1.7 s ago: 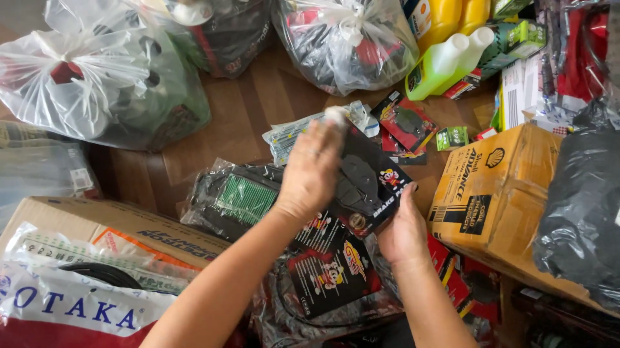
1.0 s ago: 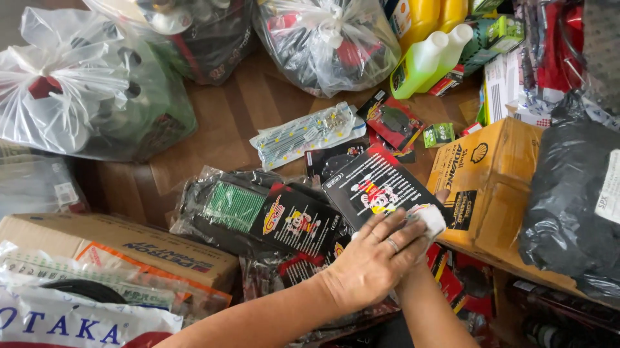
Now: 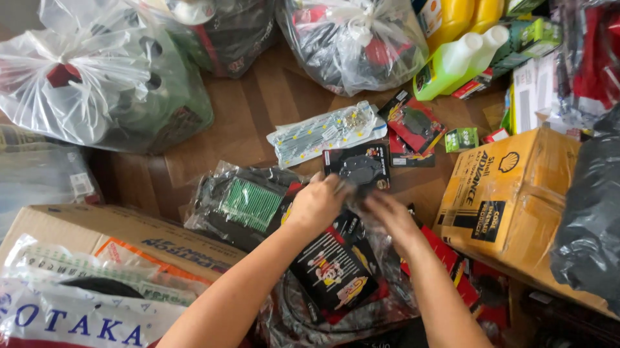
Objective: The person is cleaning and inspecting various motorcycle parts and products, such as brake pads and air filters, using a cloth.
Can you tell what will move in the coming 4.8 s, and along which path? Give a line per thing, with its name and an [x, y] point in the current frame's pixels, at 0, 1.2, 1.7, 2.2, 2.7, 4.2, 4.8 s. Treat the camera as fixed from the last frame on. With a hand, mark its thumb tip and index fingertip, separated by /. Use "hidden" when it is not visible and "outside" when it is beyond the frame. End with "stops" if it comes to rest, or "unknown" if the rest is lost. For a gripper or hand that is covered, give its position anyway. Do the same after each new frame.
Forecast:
white cleaning cloth: [343, 188] [427, 162] [384, 169] [363, 191] [415, 182] [448, 189] [386, 165]
black brake pad pack: [358, 169] [385, 159] [363, 188] [364, 213] [383, 198] [399, 186] [375, 194]
left hand: [352, 196]/[338, 183] [369, 150]/[360, 143] [361, 180]/[370, 176] [363, 201]/[372, 199] [360, 194]/[365, 193] [356, 189]/[358, 187] [349, 173]/[352, 183]
right hand: [366, 208]/[359, 202] [416, 186]/[426, 171] [385, 181]/[392, 152] [380, 195]/[392, 162] [414, 179]/[440, 154] [471, 183]/[458, 167] [370, 191]/[390, 157]

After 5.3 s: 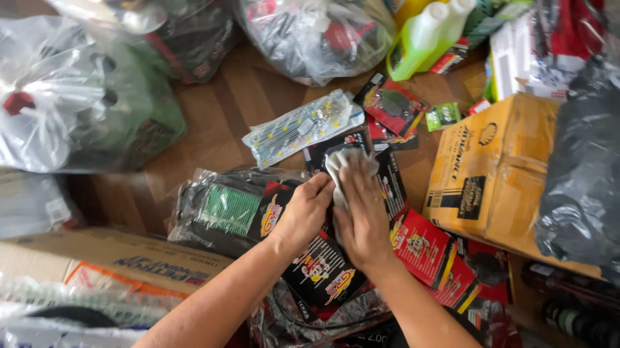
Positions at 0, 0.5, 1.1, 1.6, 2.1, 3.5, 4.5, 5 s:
white cleaning cloth: [347, 169] [392, 180] [397, 204] [403, 210] [406, 194] [352, 167] [448, 183] [445, 153]
black brake pad pack: [380, 193] [350, 255] [358, 257] stops
black brake pad pack: [329, 150] [329, 150] [329, 150] [346, 149] [357, 149] [401, 191] [406, 223] [406, 215]
left hand: [335, 183]/[342, 184] [348, 214]/[344, 214] [311, 165]/[305, 158] [306, 154]/[296, 148] [330, 164]/[322, 161] [338, 181]/[353, 186] [363, 213]/[376, 243] [357, 208]/[370, 199]
right hand: [340, 201]/[351, 164] [416, 168]/[400, 164] [420, 185]/[399, 181] [429, 192]/[411, 187] [431, 181]/[408, 177] [347, 200]/[351, 172] [502, 174]/[469, 161] [462, 170]/[451, 160]

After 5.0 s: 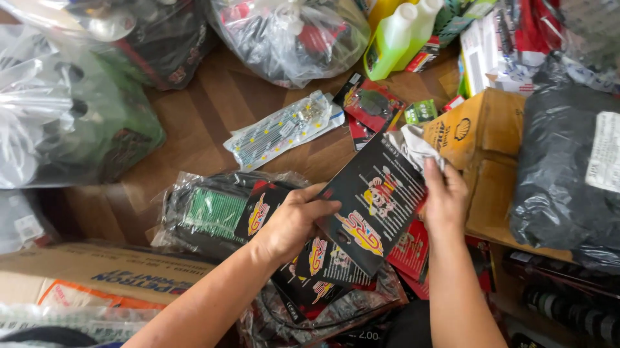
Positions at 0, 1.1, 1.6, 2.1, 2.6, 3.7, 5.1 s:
white cleaning cloth: [418, 147] [377, 153] [379, 177] [364, 199] [374, 200] [390, 141] [371, 133]
black brake pad pack: [376, 203] [362, 212] [349, 235] [327, 230] stops
MBi spoke packet: [284, 130] [284, 130] [284, 130] [291, 127] [290, 131] [360, 182] [385, 169]
left hand: [336, 203]/[349, 194] [338, 177]/[343, 199] [334, 201]/[338, 206] [259, 159]/[257, 140] [254, 155]/[249, 140] [347, 219]/[351, 187] [349, 198]/[340, 195]
right hand: [434, 162]/[424, 153] [374, 184]/[376, 168] [383, 185]/[378, 182] [391, 186]/[369, 175] [399, 188]/[376, 181] [375, 170]/[375, 155] [429, 157]/[400, 138]

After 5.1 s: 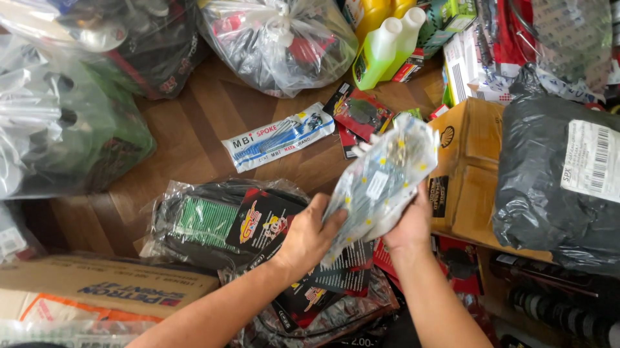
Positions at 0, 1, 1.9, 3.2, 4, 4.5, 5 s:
white cleaning cloth: [364, 148] hidden [338, 237] [361, 171] [344, 168] [417, 169] [346, 143]
MBi spoke packet: [380, 186] [357, 185] [314, 269] stops
MBi spoke packet: [279, 137] [279, 137] [279, 137] [324, 153] [338, 202] [359, 200] [377, 177]
left hand: [345, 214]/[336, 211] [322, 199]/[322, 200] [296, 206]/[298, 206] [312, 165]/[305, 147] [314, 222]/[324, 205] [320, 216]/[323, 186] [332, 212]/[332, 202]
right hand: [423, 171]/[393, 152] [349, 217]/[347, 203] [342, 254]/[336, 233] [358, 188]/[363, 173] [361, 176]/[358, 177] [412, 165]/[394, 157] [409, 163]/[365, 150]

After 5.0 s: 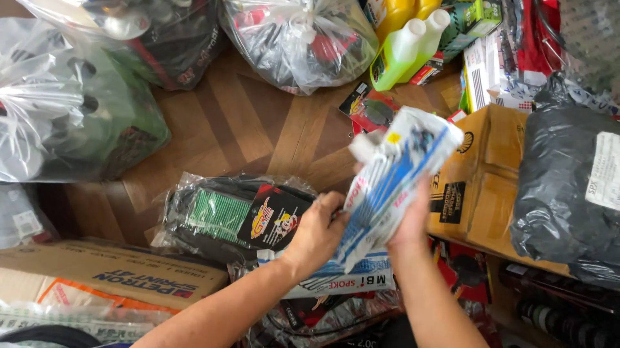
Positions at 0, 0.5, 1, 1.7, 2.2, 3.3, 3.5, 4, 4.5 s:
white cleaning cloth: [365, 147] [384, 172] [401, 195] [393, 232] [395, 234] [350, 174] [356, 171] [396, 176] [345, 160]
MBi spoke packet: [395, 184] [375, 182] [318, 194] [340, 271] stops
red brake pad pack: [372, 110] [372, 110] [372, 110] [372, 110] [394, 116] [377, 170] [350, 208] [371, 212] [391, 221]
left hand: [347, 216]/[347, 206] [354, 188]/[342, 169] [336, 193]/[323, 187] [346, 138]/[342, 133] [367, 122]/[356, 120] [347, 203]/[352, 188] [348, 214]/[346, 206] [330, 204]/[326, 203] [338, 192]/[323, 194]
right hand: [430, 172]/[384, 155] [353, 213]/[348, 197] [393, 197]/[391, 194] [426, 221]/[398, 212] [429, 222]/[403, 216] [357, 213]/[356, 182] [364, 199]/[365, 172] [406, 184]/[388, 178] [394, 196]/[359, 185]

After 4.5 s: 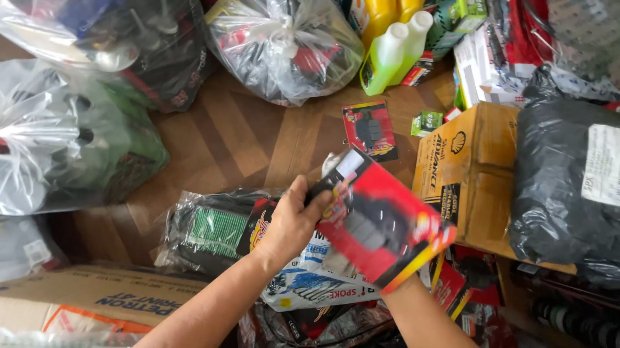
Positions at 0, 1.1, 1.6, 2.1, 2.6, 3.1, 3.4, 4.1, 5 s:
white cleaning cloth: [332, 164] [396, 226] [413, 234] [410, 237] [442, 187] [348, 168] [326, 169] [301, 172] [399, 169]
red brake pad pack: [383, 220] [346, 275] stops
red brake pad pack: [370, 131] [370, 131] [359, 156] [354, 174] [395, 159] [304, 197] [250, 216] [286, 278] [328, 230]
left hand: [329, 195]/[316, 199] [353, 187]/[356, 171] [349, 203]/[351, 190] [344, 191]/[327, 154] [376, 175]/[371, 183] [329, 200]/[329, 202] [299, 205]/[300, 211] [305, 225]/[307, 240] [301, 197]/[302, 211]
right hand: [383, 196]/[348, 187] [415, 212]/[400, 206] [431, 222]/[415, 216] [428, 222]/[411, 218] [432, 200]/[433, 189] [356, 199]/[354, 180] [330, 192]/[332, 171] [338, 191]/[313, 189] [433, 181]/[394, 180]

